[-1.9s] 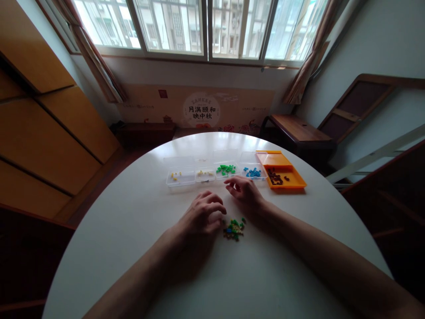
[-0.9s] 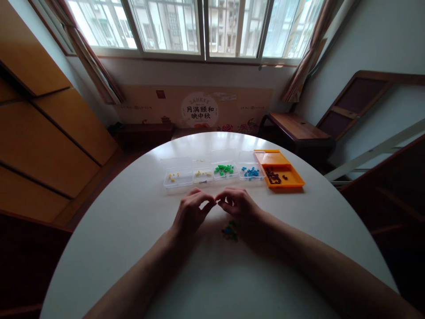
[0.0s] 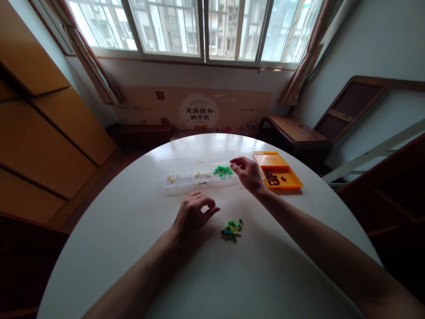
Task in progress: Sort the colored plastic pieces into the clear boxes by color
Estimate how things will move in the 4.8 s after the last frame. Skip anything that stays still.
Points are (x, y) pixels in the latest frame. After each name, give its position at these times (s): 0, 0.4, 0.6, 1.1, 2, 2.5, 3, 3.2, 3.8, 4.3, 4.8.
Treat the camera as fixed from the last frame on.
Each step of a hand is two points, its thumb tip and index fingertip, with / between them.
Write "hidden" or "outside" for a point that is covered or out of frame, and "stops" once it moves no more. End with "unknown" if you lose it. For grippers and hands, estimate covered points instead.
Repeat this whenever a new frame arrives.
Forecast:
pile of mixed colored plastic pieces: (232, 230) (232, 230) (232, 230) (232, 230) (232, 230) (233, 231) (226, 217) stops
left hand: (219, 206)/(212, 209) (223, 220)/(230, 219) (227, 222)/(232, 223) (225, 215)/(224, 218) (179, 175)/(177, 177) (227, 239)/(219, 232) (222, 221)/(214, 222) (217, 211)/(212, 213) (211, 203)/(210, 206) stops
right hand: (231, 164)/(230, 163) (236, 192)/(234, 193) (234, 197)/(233, 199) (227, 207)/(225, 209) (226, 210)/(222, 211) (230, 222)/(230, 215) (228, 226)/(228, 218) (228, 216)/(228, 210) outside (233, 236)/(238, 240) (233, 206)/(231, 208)

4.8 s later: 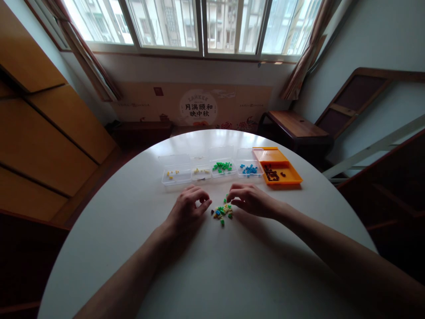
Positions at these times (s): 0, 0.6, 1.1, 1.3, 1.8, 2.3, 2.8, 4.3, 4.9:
small yellow plastic piece: hidden hidden hidden (220, 201) (210, 193) (186, 177) hidden hidden hidden
left hand: (209, 201)/(208, 205) (209, 201)/(208, 205) (210, 201)/(208, 205) (211, 200)/(208, 205) (211, 195)/(207, 195) (186, 176)/(185, 176) (178, 172)/(175, 173) (212, 196)/(213, 196) (177, 171)/(172, 166)
right hand: (231, 202)/(229, 205) (229, 204)/(226, 210) (228, 205)/(229, 212) (223, 202)/(222, 206) (210, 194)/(210, 193) (219, 199)/(217, 197) (221, 205)/(214, 206) (218, 197)/(219, 191) (239, 213)/(237, 202)

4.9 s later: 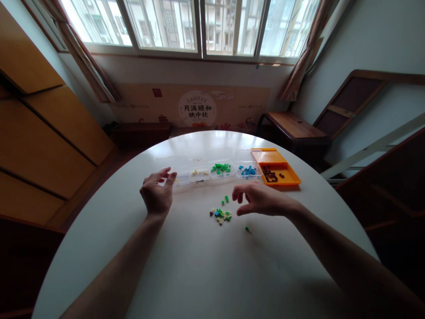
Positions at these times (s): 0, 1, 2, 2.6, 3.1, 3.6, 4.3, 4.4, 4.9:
small green plastic piece: hidden hidden (218, 199) (224, 181) (225, 164) hidden hidden hidden hidden
small green plastic piece: hidden hidden hidden hidden hidden hidden (212, 197) (211, 197) (223, 165)
left hand: (174, 172)/(170, 168) (212, 208)/(216, 207) (216, 201)/(216, 200) (214, 203)/(210, 204) (210, 203)/(215, 202) (213, 202)/(212, 207) (211, 198)/(209, 201) (211, 198)/(208, 202) (211, 201)/(209, 205)
right hand: (237, 215)/(235, 204) (224, 212)/(222, 210) (219, 203)/(213, 203) (226, 183)/(222, 183) (227, 163)/(224, 161) (223, 185)/(220, 184) (214, 200)/(210, 200) (213, 200)/(210, 200) (222, 165)/(221, 164)

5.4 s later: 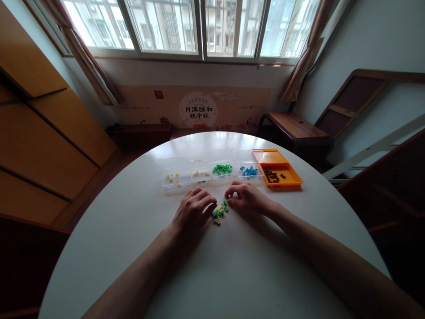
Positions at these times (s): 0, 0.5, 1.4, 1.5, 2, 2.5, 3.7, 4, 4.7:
small green plastic piece: (227, 198) (222, 169) hidden hidden hidden hidden hidden hidden hidden
small green plastic piece: hidden hidden (221, 197) (220, 183) hidden hidden hidden hidden hidden
small green plastic piece: hidden hidden hidden hidden hidden hidden (218, 198) (216, 196) (227, 170)
left hand: (215, 204)/(215, 208) (214, 203)/(213, 207) (214, 204)/(213, 208) (214, 204)/(213, 209) (216, 207)/(216, 207) (219, 214)/(226, 213) (215, 199)/(216, 199) (216, 200)/(215, 199) (212, 198)/(214, 198)
right hand: (230, 202)/(226, 199) (223, 168)/(219, 160) (225, 197)/(222, 199) (222, 182)/(220, 184) (231, 182)/(227, 182) (228, 191)/(224, 192) (219, 202)/(214, 203) (217, 198)/(214, 199) (228, 174)/(226, 171)

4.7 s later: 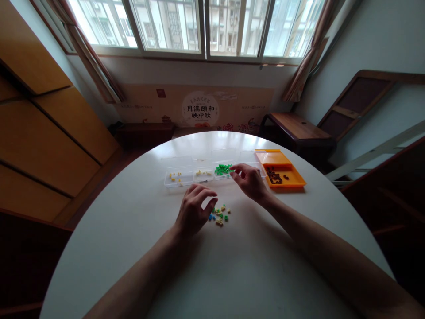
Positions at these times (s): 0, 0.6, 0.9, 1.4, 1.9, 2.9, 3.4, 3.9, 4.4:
small green plastic piece: hidden (213, 209) (215, 209) (218, 199) (230, 158) hidden hidden hidden hidden
small cream plastic piece: hidden hidden hidden hidden hidden (218, 210) (213, 185) hidden hidden
left hand: (216, 198)/(217, 198) (207, 209)/(214, 209) (212, 208)/(215, 209) (217, 202)/(216, 201) (214, 198)/(212, 201) (212, 206)/(214, 210) (210, 205)/(212, 210) (213, 214)/(217, 215) (216, 223)/(217, 222)
right hand: (232, 173)/(229, 171) (230, 194)/(226, 194) (226, 197)/(223, 199) (219, 202)/(217, 203) (230, 159)/(228, 158) (222, 210)/(219, 210) (214, 186)/(213, 187) (218, 178)/(215, 175) (225, 189)/(222, 187)

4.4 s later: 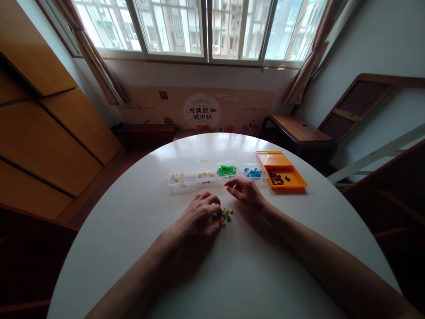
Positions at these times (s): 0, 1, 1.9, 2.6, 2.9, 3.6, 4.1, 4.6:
small cream plastic piece: hidden hidden hidden (222, 202) (220, 199) (221, 186) hidden hidden
left hand: (219, 222)/(221, 221) (216, 193)/(215, 198) (216, 213)/(222, 213) (221, 203)/(221, 204) (221, 198)/(219, 201) (219, 196)/(218, 199) (214, 203)/(222, 201) (223, 212)/(227, 212)
right hand: (228, 189)/(225, 186) (220, 199)/(218, 199) (231, 185)/(227, 183) (230, 190)/(225, 188) (222, 201)/(220, 201) (224, 186)/(223, 190) (218, 170)/(215, 167) (232, 188)/(228, 187)

